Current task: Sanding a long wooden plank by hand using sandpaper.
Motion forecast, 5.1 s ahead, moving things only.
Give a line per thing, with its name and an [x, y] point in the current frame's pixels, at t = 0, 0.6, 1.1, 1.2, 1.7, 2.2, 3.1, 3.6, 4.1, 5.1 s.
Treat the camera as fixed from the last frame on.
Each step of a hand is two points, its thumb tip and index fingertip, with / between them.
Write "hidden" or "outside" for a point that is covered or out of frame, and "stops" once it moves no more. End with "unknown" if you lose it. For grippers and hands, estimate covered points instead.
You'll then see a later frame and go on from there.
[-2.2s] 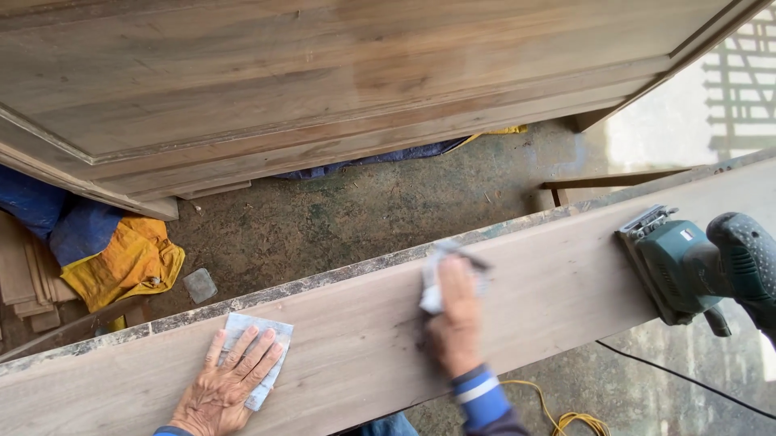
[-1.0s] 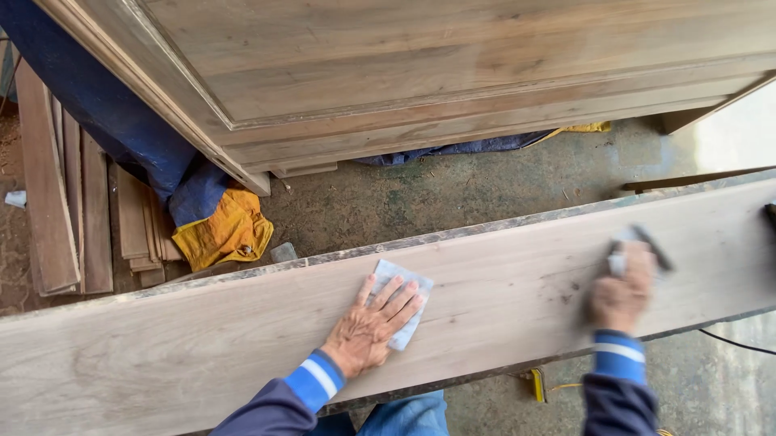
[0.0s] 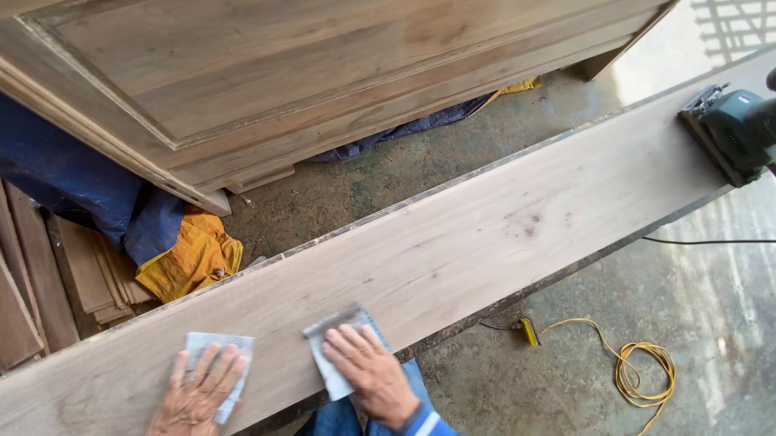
folded pale blue sandpaper: [216, 373] [521, 256] [295, 350] [305, 342] [449, 295] [546, 238] [410, 248] [386, 258] stops
curled sandpaper with blue printed edge: [347, 350] [600, 236] [464, 297] [558, 252] [587, 232] [678, 194] [615, 192] [604, 180] [576, 170] [601, 156]
left hand: [241, 400]/[242, 360] [509, 287]/[535, 257] [292, 383]/[322, 344] [305, 378]/[331, 336] [443, 327]/[469, 293] [540, 269]/[565, 235] [419, 272]/[431, 240] [398, 284]/[406, 249] stops
right hand: [349, 364]/[327, 337] [588, 248]/[591, 227] [458, 303]/[454, 283] [543, 257]/[547, 237] [574, 238]/[580, 216] [664, 206]/[667, 184] [592, 194]/[604, 184] [591, 197]/[592, 171] [559, 189]/[558, 161] [571, 173]/[572, 153]

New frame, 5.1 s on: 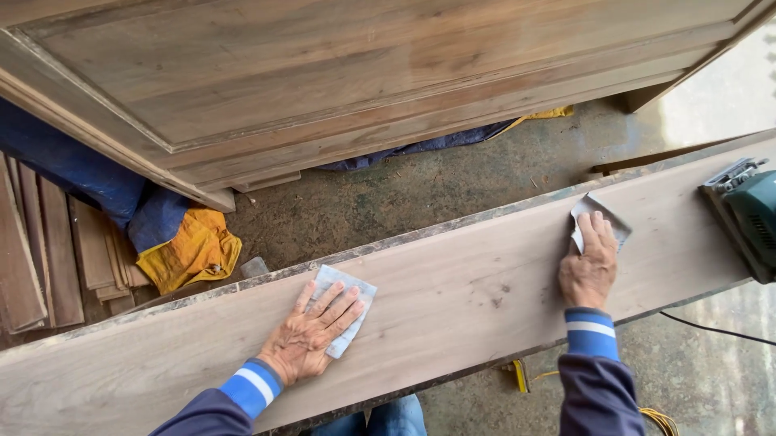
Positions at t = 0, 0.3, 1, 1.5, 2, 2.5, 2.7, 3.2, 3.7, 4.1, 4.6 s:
folded pale blue sandpaper: [338, 308] [282, 333] [188, 355] [330, 334] [593, 253] [440, 295] [445, 294] [451, 297] stops
curled sandpaper with blue printed edge: [599, 224] [356, 307] [378, 353] [456, 345] [688, 273] [710, 258] [573, 293] [584, 298] [591, 292] [578, 303] [570, 298]
left hand: [345, 339]/[362, 303] [283, 366]/[309, 325] [209, 380]/[212, 348] [329, 358]/[351, 337] [574, 284]/[622, 254] [438, 321]/[456, 308] [444, 321]/[463, 307] [449, 323]/[468, 310] stops
right hand: [564, 236]/[568, 215] [358, 328]/[334, 293] [375, 359]/[374, 335] [446, 346]/[450, 323] [662, 263]/[673, 253] [680, 263]/[687, 246] [557, 290]/[564, 270] [568, 303]/[570, 278] [576, 296]/[581, 278] [569, 297]/[573, 278] [560, 293]/[568, 277]

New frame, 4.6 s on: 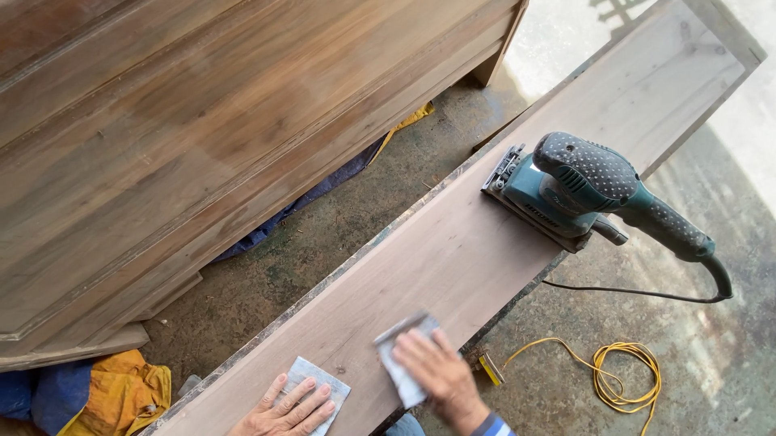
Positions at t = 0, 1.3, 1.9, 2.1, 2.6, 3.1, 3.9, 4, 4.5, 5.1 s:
folded pale blue sandpaper: [312, 396] [315, 400] [316, 397] [316, 394] [316, 397] [317, 401] outside outside outside outside
curled sandpaper with blue printed edge: [411, 356] [392, 385] [426, 275] [433, 244] [408, 245] [385, 246] outside [236, 374] outside outside
left hand: [314, 434]/[330, 402] outside/[334, 403] [314, 433]/[333, 405] [315, 434]/[332, 401] [314, 433]/[334, 402] outside/[336, 400] outside outside stops
right hand: [404, 353]/[401, 337] [393, 381]/[383, 365] [418, 285]/[409, 267] [418, 260]/[414, 238] [408, 265]/[390, 235] [389, 265]/[371, 239] outside/[143, 433] [258, 386]/[212, 366] outside outside

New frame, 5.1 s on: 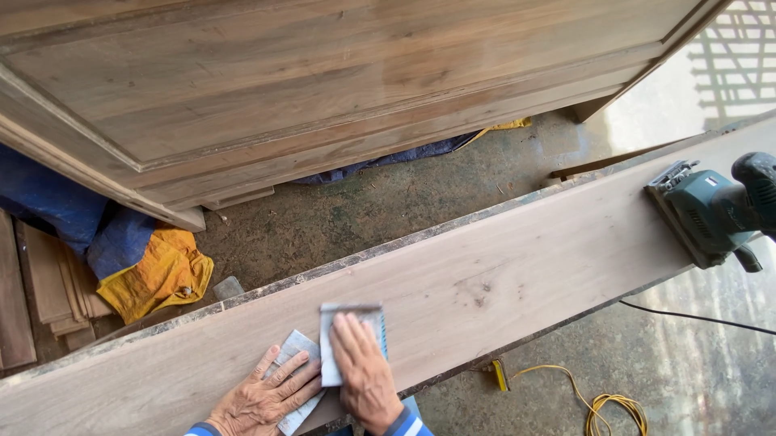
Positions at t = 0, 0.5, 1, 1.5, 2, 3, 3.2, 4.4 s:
folded pale blue sandpaper: [297, 379] [304, 379] [306, 377] [302, 378] [365, 360] [425, 313] [427, 311] [472, 285]
curled sandpaper with blue printed edge: [352, 343] [425, 292] [539, 257] [571, 305] [518, 330] [667, 255] [538, 274] [588, 264]
left hand: [299, 411]/[324, 380] [297, 409]/[327, 377] [298, 408]/[328, 377] [292, 410]/[324, 376] [367, 400]/[387, 356] [426, 355]/[444, 319] [428, 344]/[443, 317] [463, 313]/[490, 278]
right hand: [358, 343]/[356, 309] [417, 302]/[420, 273] [522, 261]/[532, 241] [533, 305]/[544, 293] [501, 328]/[513, 310] [621, 260]/[626, 250] [523, 277]/[536, 253] [565, 270]/[582, 248]

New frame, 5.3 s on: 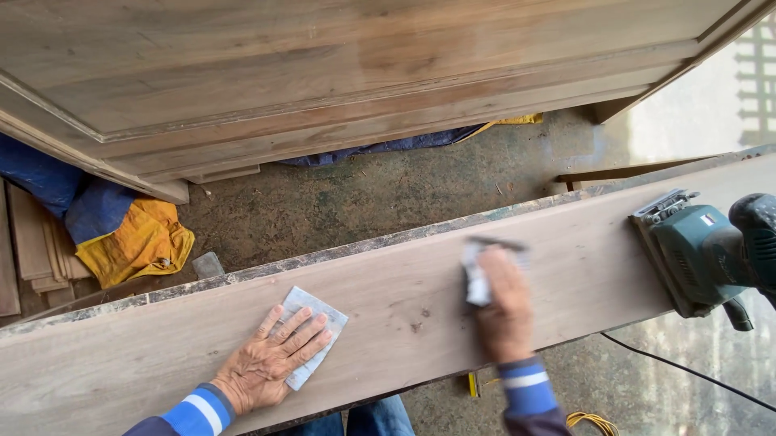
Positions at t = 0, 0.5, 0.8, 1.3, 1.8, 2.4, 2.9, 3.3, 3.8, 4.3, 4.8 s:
folded pale blue sandpaper: [308, 334] [277, 358] [192, 375] [540, 254] [408, 340] [523, 305] [541, 294] [391, 322] [350, 321] stops
curled sandpaper with blue printed edge: [493, 270] [354, 308] [563, 279] [632, 284] [474, 348] [573, 305] [586, 293] [455, 334] [462, 324] [458, 282] [484, 270]
left hand: [307, 369]/[330, 332] [264, 394]/[296, 359] [201, 414]/[213, 377] [521, 284]/[562, 257] [398, 366]/[422, 354] [509, 332]/[544, 309] [520, 319]/[561, 298] [377, 350]/[414, 321] [344, 363]/[368, 324] [342, 344]/[366, 321] [344, 357]/[368, 325]
right hand: [483, 278]/[483, 253] [370, 336]/[335, 295] [546, 283]/[555, 266] [608, 295]/[620, 272] [465, 345]/[478, 326] [556, 302]/[568, 286] [568, 289]/[579, 275] [444, 339]/[448, 314] [442, 321]/[455, 300] [453, 295]/[452, 262] [480, 285]/[478, 250]

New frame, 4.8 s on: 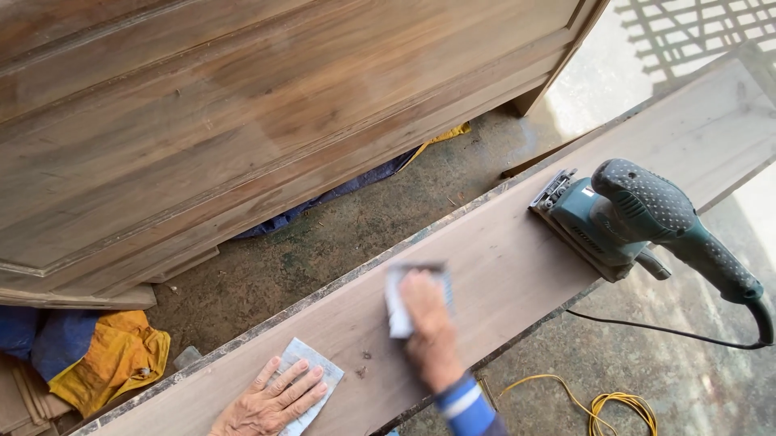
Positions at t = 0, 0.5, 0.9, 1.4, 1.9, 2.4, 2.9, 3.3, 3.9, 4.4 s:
folded pale blue sandpaper: [306, 384] [497, 275] [308, 407] [468, 288] [470, 346] [300, 402] [291, 408] outside [455, 267] [500, 277]
curled sandpaper with blue printed edge: [417, 298] [548, 258] [365, 384] [533, 268] [562, 297] [361, 385] [401, 299] [495, 326] [538, 300] [542, 291]
left hand: [308, 427]/[323, 387] [484, 312]/[517, 283] outside/[337, 404] [457, 329]/[486, 290] [455, 386]/[491, 346] [298, 432]/[316, 402] outside/[309, 403] outside [441, 312]/[470, 270] [499, 308]/[519, 275]
right hand: [420, 313]/[403, 282] [544, 272]/[537, 248] [361, 389]/[355, 365] [522, 279]/[519, 257] [549, 300]/[550, 285] [364, 390]/[357, 366] [399, 316]/[384, 285] [481, 340]/[483, 314] [525, 312]/[529, 288] [529, 306]/[535, 278]

